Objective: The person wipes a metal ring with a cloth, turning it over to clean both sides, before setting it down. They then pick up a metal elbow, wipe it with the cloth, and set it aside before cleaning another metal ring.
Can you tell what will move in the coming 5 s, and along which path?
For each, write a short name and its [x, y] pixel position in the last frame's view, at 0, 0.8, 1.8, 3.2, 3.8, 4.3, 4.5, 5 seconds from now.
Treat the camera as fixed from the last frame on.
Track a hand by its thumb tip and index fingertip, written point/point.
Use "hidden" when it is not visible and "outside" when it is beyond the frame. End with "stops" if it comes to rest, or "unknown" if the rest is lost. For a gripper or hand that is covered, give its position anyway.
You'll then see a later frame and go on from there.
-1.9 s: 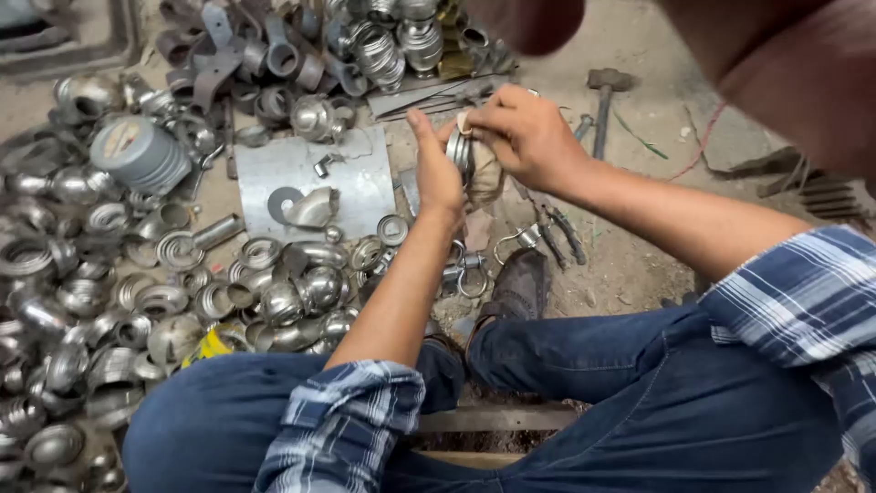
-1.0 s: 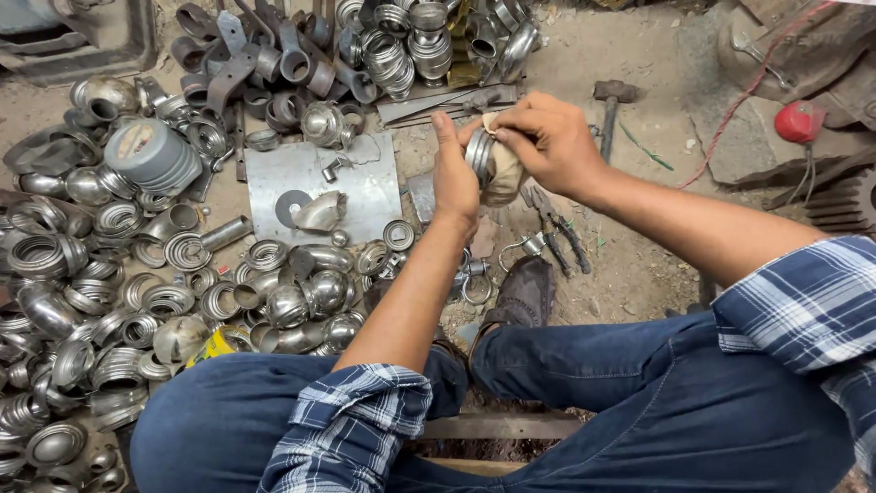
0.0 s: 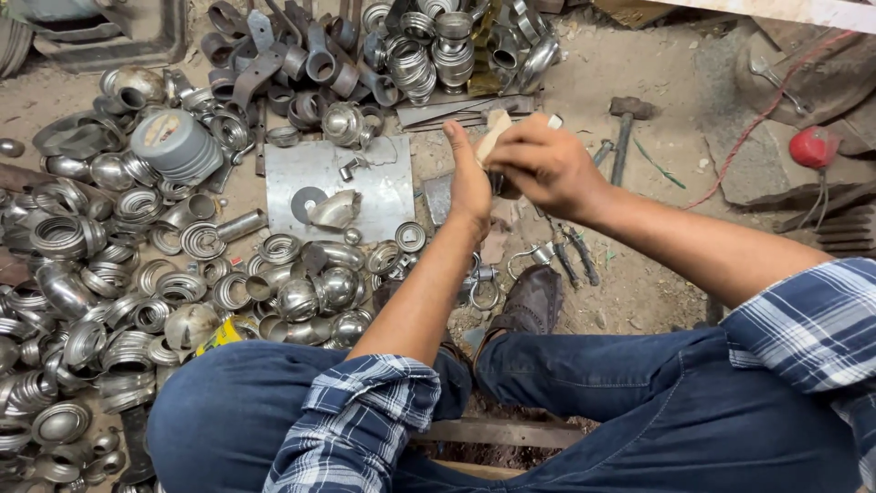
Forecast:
ridged steel ring: [494, 175] [495, 148] [472, 130] [509, 130] [508, 146] [487, 138] stops
beige cloth: [495, 141] [514, 182] [507, 155] [534, 138] [517, 153] [506, 158] [512, 151] [521, 149]
left hand: [447, 127]/[513, 128] [459, 115]/[473, 116] [432, 99]/[466, 66] [469, 99]/[490, 111] [494, 114]/[498, 140] [461, 107]/[473, 127] [449, 118]/[460, 127] [455, 113]/[462, 132]
right hand: [497, 176]/[492, 167] [507, 144]/[499, 137] [510, 168]/[505, 153] [542, 102]/[541, 99] [522, 115]/[533, 105] [516, 144]/[511, 122] [518, 139]/[513, 124] [521, 137]/[518, 113]

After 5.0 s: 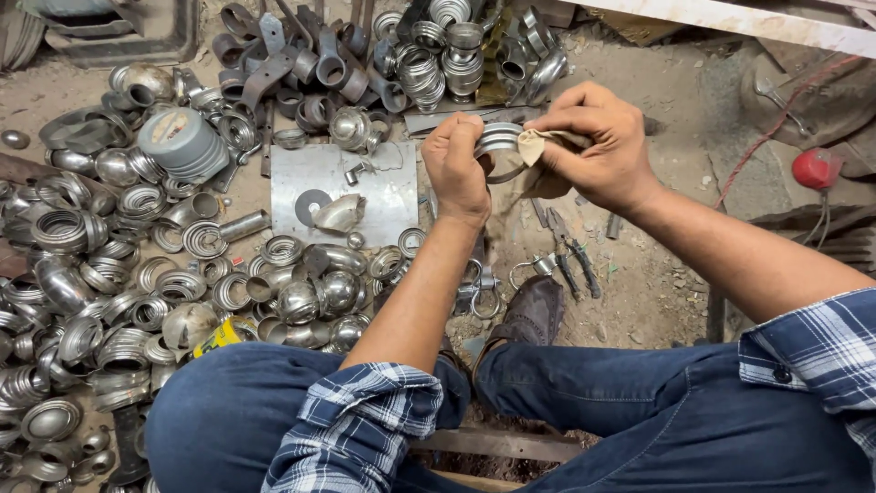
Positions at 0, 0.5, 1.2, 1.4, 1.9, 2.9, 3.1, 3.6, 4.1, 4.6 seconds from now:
ridged steel ring: [500, 151] [513, 155] [496, 152] [493, 154] [511, 159] [492, 181] [495, 181] [496, 180] [504, 185] [510, 184]
beige cloth: [537, 159] [530, 165] [540, 169] [538, 172] [542, 162] [537, 190] [538, 192] [529, 185] [529, 199] [532, 203]
left hand: [471, 121]/[477, 140] [493, 125]/[501, 157] [462, 121]/[470, 135] [459, 121]/[472, 140] [490, 126]/[490, 161] [460, 152]/[473, 172] [463, 149]/[472, 162] [479, 152]/[480, 180] [497, 165]/[499, 191] [495, 158]/[501, 183]
right hand: [537, 147]/[536, 123] [536, 148]/[541, 137] [533, 151]/[534, 135] [529, 152]/[524, 128] [531, 137]/[535, 135] [521, 174]/[505, 164] [525, 175]/[510, 168] [518, 173]/[514, 168] [519, 176]/[512, 187] [519, 193]/[521, 191]

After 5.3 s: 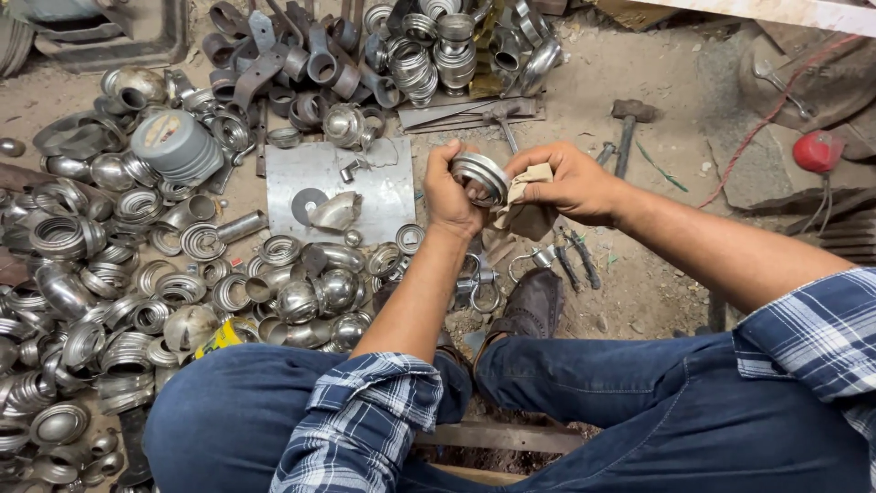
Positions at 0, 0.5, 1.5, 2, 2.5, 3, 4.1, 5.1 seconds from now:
ridged steel ring: [479, 179] [500, 180] [501, 176] [498, 181] [411, 234] [405, 244] stops
ridged steel ring: [385, 260] [385, 260] [385, 260] [385, 260] [385, 260] [391, 256] [406, 232] [496, 164]
beige cloth: [523, 203] [522, 211] [525, 210] [523, 222] [599, 211] [541, 216] [540, 226] [520, 162]
left hand: [450, 142]/[468, 160] [486, 140]/[492, 176] [498, 154]/[505, 173] [459, 147]/[487, 160] [409, 217]/[390, 213] [426, 269]/[420, 252] [419, 216]/[387, 205] [494, 139]/[508, 128]
right hand: [521, 191]/[503, 180] [508, 184]/[512, 194] [512, 174]/[516, 185] [505, 204]/[499, 189] [579, 190]/[579, 178] [560, 231]/[551, 208] [581, 226]/[566, 212] [537, 142]/[525, 156]

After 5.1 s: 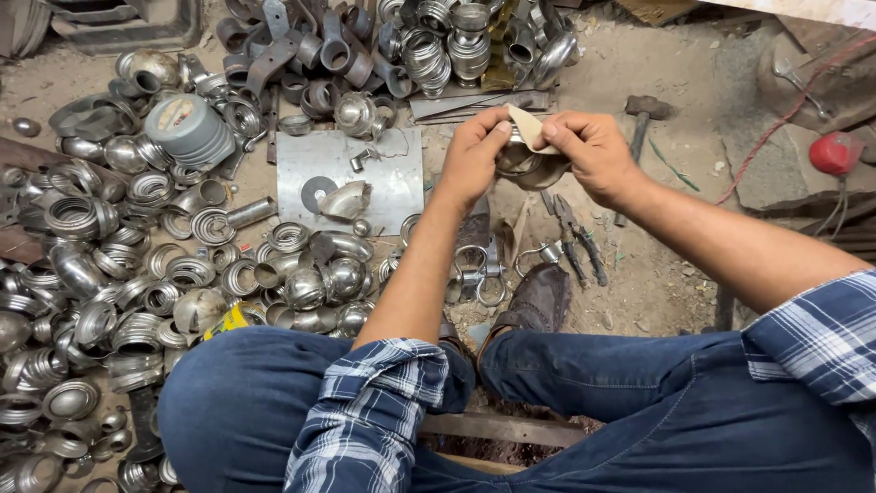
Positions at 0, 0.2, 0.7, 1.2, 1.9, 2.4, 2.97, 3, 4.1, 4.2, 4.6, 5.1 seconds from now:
ridged steel ring: [512, 142] [506, 134] [513, 138] [487, 136] [503, 132] [521, 139] [514, 142] [514, 142] [541, 137] [546, 140] [538, 154] [528, 136]
beige cloth: [532, 148] [532, 147] [534, 152] [516, 153] [550, 136] [533, 124] [522, 177] [523, 177] [520, 196] [532, 189] [540, 149] [541, 155]
left hand: [507, 125]/[521, 114] [487, 112]/[506, 101] [509, 110]/[506, 84] [460, 102]/[490, 88] [462, 101]/[518, 91] [495, 99]/[546, 110] [495, 94]/[525, 123] [497, 95]/[524, 127] [510, 104]/[504, 118] [514, 108]/[505, 121] [515, 118]/[505, 145] [492, 99]/[508, 112]
right hand: [551, 128]/[537, 142] [545, 135]/[539, 144] [539, 138]/[537, 105] [525, 174]/[513, 153] [541, 126]/[545, 108] [544, 114]/[544, 103] [537, 141]/[522, 124] [536, 142]/[522, 127] [528, 178]/[505, 161] [539, 174]/[518, 157] [543, 166]/[517, 149] [557, 129]/[547, 113]

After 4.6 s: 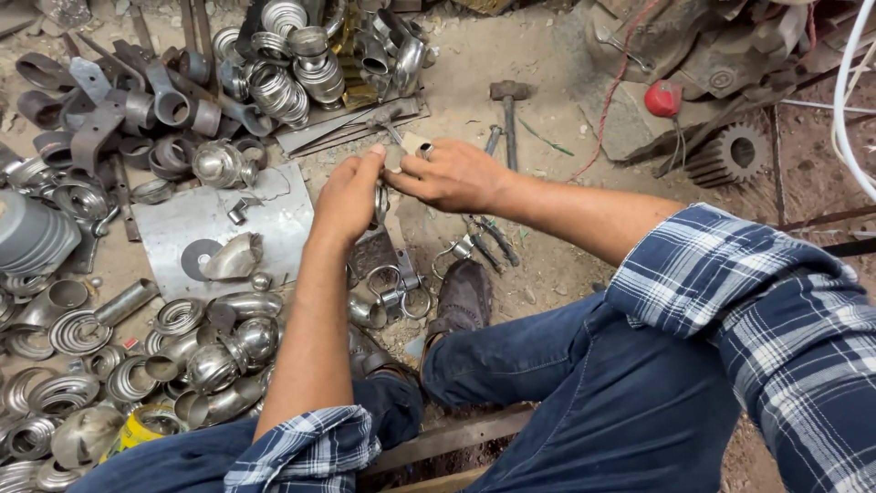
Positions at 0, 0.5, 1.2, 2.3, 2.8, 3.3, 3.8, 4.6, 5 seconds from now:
ridged steel ring: [382, 192] [380, 172] [373, 160] [364, 168] [366, 165] [366, 163] [372, 169] [395, 181] [392, 167]
beige cloth: [408, 171] [407, 178] [388, 198] [394, 177] [398, 225] [393, 212] [387, 211] [392, 163] [399, 179]
left hand: [375, 147]/[378, 172] [346, 133]/[370, 141] [348, 139]/[370, 138] [340, 147]/[360, 136] [343, 151]/[358, 132] [328, 150]/[355, 129] [352, 154]/[364, 135] [362, 145]/[394, 143] [367, 149]/[382, 136]
right hand: [417, 186]/[385, 177] [414, 151]/[400, 137] [405, 200]/[379, 186] [406, 174]/[373, 149] [397, 207]/[369, 194] [401, 202]/[375, 197] [401, 205]/[381, 186] [423, 174]/[388, 163] [420, 192]/[395, 183]

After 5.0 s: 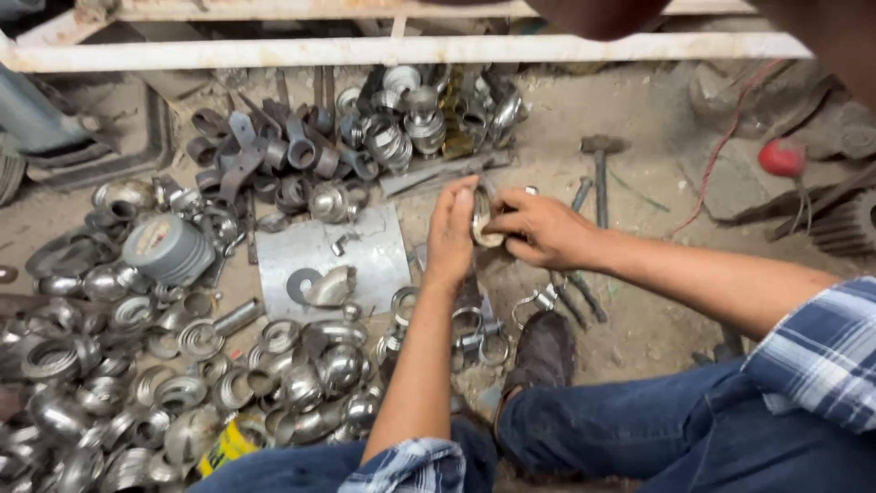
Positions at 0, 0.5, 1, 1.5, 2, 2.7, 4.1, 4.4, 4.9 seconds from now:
ridged steel ring: [483, 214] [470, 219] [476, 225] [471, 225] [465, 232] [467, 218] [478, 228] stops
beige cloth: [490, 226] [496, 211] [483, 227] [479, 253] [475, 223] [483, 258] [494, 226] [493, 237] [497, 267]
left hand: [462, 196]/[475, 184] [440, 195]/[468, 176] [456, 195]/[494, 198] [444, 200]/[475, 195] [445, 206]/[471, 196] [452, 213]/[468, 200] [450, 203]/[482, 181] [459, 203]/[490, 183] [453, 201]/[478, 185]
right hand: [510, 240]/[486, 230] [514, 246]/[494, 236] [500, 232]/[488, 218] [484, 268]/[466, 245] [499, 247]/[484, 243] [482, 237]/[465, 227] [481, 213]/[486, 197] [480, 225]/[479, 214] [507, 249]/[491, 242]

